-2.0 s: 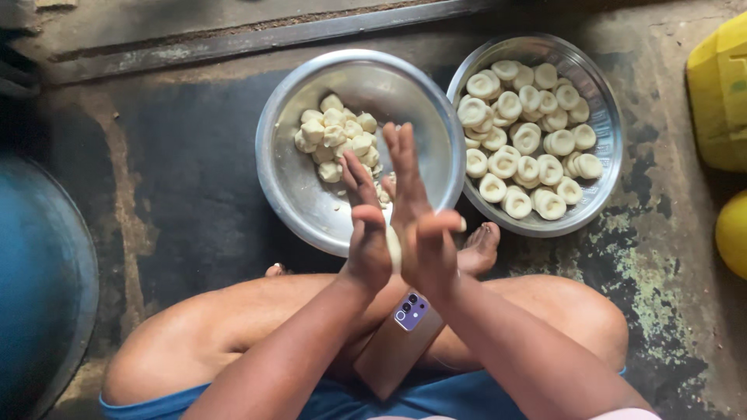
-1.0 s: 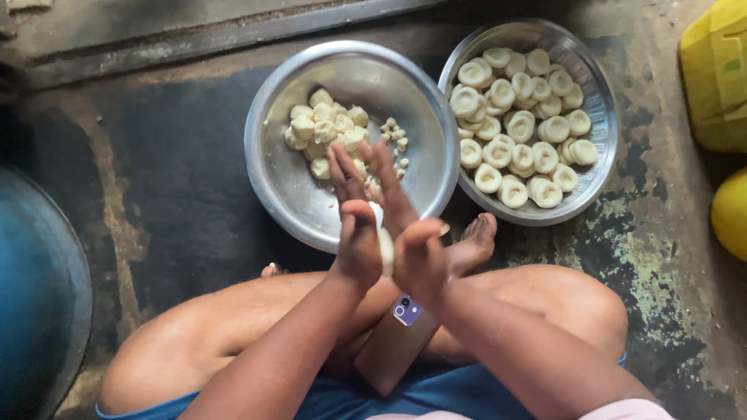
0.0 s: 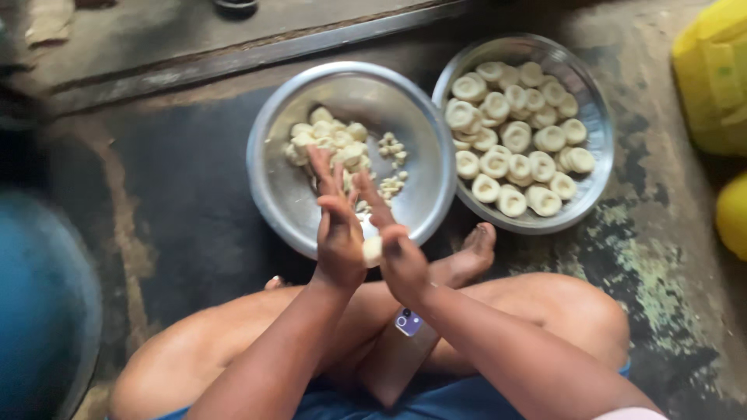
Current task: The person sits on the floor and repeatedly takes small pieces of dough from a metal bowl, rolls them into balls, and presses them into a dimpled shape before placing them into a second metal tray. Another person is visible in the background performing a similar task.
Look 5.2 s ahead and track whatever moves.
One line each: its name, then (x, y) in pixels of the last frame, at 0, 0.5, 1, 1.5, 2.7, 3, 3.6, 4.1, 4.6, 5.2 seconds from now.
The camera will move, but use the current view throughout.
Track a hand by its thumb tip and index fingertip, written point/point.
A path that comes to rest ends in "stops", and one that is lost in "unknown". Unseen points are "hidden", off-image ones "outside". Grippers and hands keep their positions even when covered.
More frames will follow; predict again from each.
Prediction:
white dough piece: (372, 249) (349, 211) (341, 241) (355, 289) (522, 202) (522, 197) (538, 208) stops
white dough piece: hidden hidden hidden hidden hidden (302, 186) (341, 174) (387, 193) (353, 198) (352, 201)
left hand: (330, 206)/(336, 162) (310, 201)/(355, 182) (285, 200)/(336, 175) (345, 217)/(376, 191) (324, 192)/(302, 179) (317, 191)/(296, 186) (341, 176)/(336, 165) (377, 187)/(374, 209) (344, 193)/(345, 203) (329, 183)/(341, 168)
right hand: (401, 221)/(368, 171) (356, 232)/(356, 192) (353, 284)/(343, 242) (334, 263)/(326, 195) (515, 181)/(522, 176) (509, 204)/(518, 190) (435, 182)/(439, 152) (375, 212)/(376, 188) (370, 212)/(372, 201) (359, 208)/(354, 192)

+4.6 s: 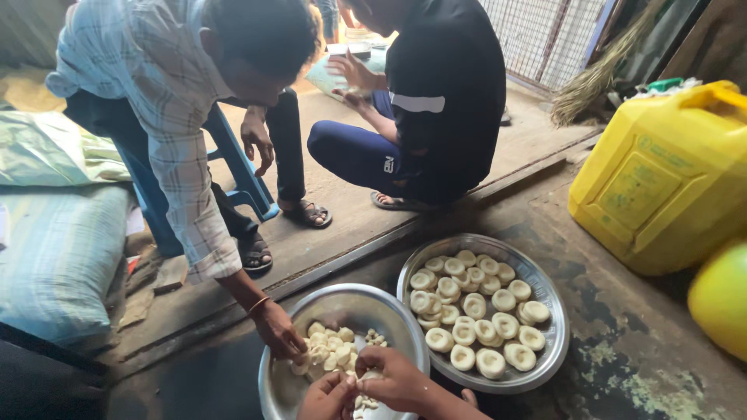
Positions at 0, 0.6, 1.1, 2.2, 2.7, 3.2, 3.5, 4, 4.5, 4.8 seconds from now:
white dough piece: (354, 379) (357, 384) (351, 412) outside outside outside outside (365, 411) (350, 419) (370, 390)
left hand: (352, 378)/(354, 388) (339, 372)/(349, 357) (340, 395)/(333, 350) (327, 402)/(334, 355) (316, 395)/(344, 350) (338, 393)/(341, 347) (325, 393)/(335, 348) (332, 388)/(344, 344) (310, 392)/(326, 338) (330, 377)/(383, 369)
right hand: (359, 386)/(362, 376) (358, 387)/(352, 373) (349, 404)/(351, 354) (345, 401)/(348, 344) outside/(342, 353) (371, 385)/(357, 328) (365, 399)/(350, 343) (361, 384)/(356, 326) (365, 403)/(345, 345) (369, 361)/(369, 322)

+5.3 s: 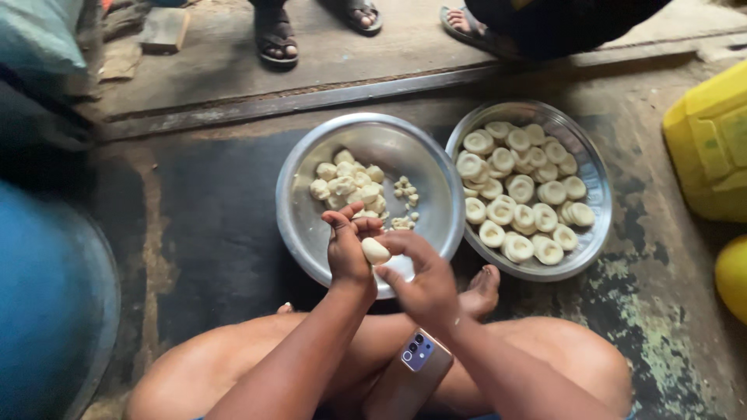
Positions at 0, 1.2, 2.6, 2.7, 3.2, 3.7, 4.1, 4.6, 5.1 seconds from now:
white dough piece: (375, 251) (362, 262) hidden hidden hidden hidden hidden hidden hidden
white dough piece: hidden hidden hidden hidden (395, 220) (424, 231) (422, 228) (417, 243) (425, 233)
left hand: (324, 213)/(360, 204) (341, 206)/(363, 201) (315, 174)/(332, 173) (312, 173)/(328, 173) (329, 174)/(340, 177) (412, 234)/(413, 233) (402, 226)/(398, 246) (403, 234)/(399, 258) (393, 242)/(396, 225)
right hand: (378, 270)/(379, 241) (374, 248)/(362, 239) (388, 236)/(386, 216) (390, 235)/(386, 215) (392, 228)/(395, 209) (433, 232)/(425, 214) (425, 235)/(419, 215) (402, 254)/(402, 239) (426, 239)/(416, 218)

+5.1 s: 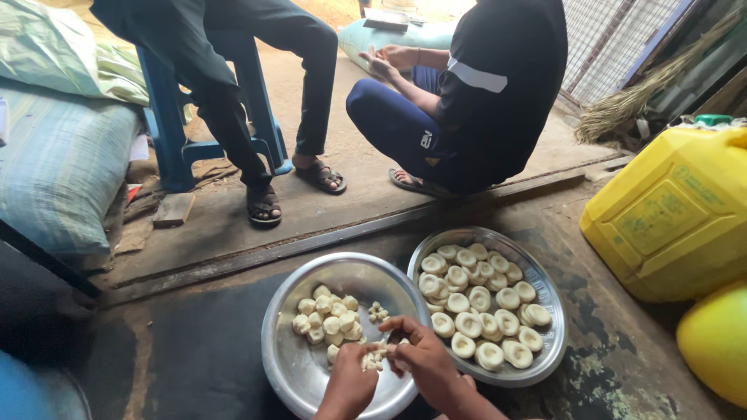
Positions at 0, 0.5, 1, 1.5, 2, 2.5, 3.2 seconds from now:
white dough piece: (394, 348) (380, 362) (363, 379) (364, 404) (369, 388) (367, 389) (376, 400)
left hand: (370, 363)/(371, 346) (331, 355)/(370, 313) (334, 361)/(362, 316) (335, 360)/(361, 321) (348, 363)/(350, 325) (342, 356)/(360, 329) (334, 367)/(360, 332)
right hand: (390, 351)/(380, 333) (367, 345)/(370, 303) (374, 354)/(390, 312) (378, 368)/(378, 317) (413, 355)/(406, 305) (401, 350)/(395, 300) (398, 342)/(386, 293)

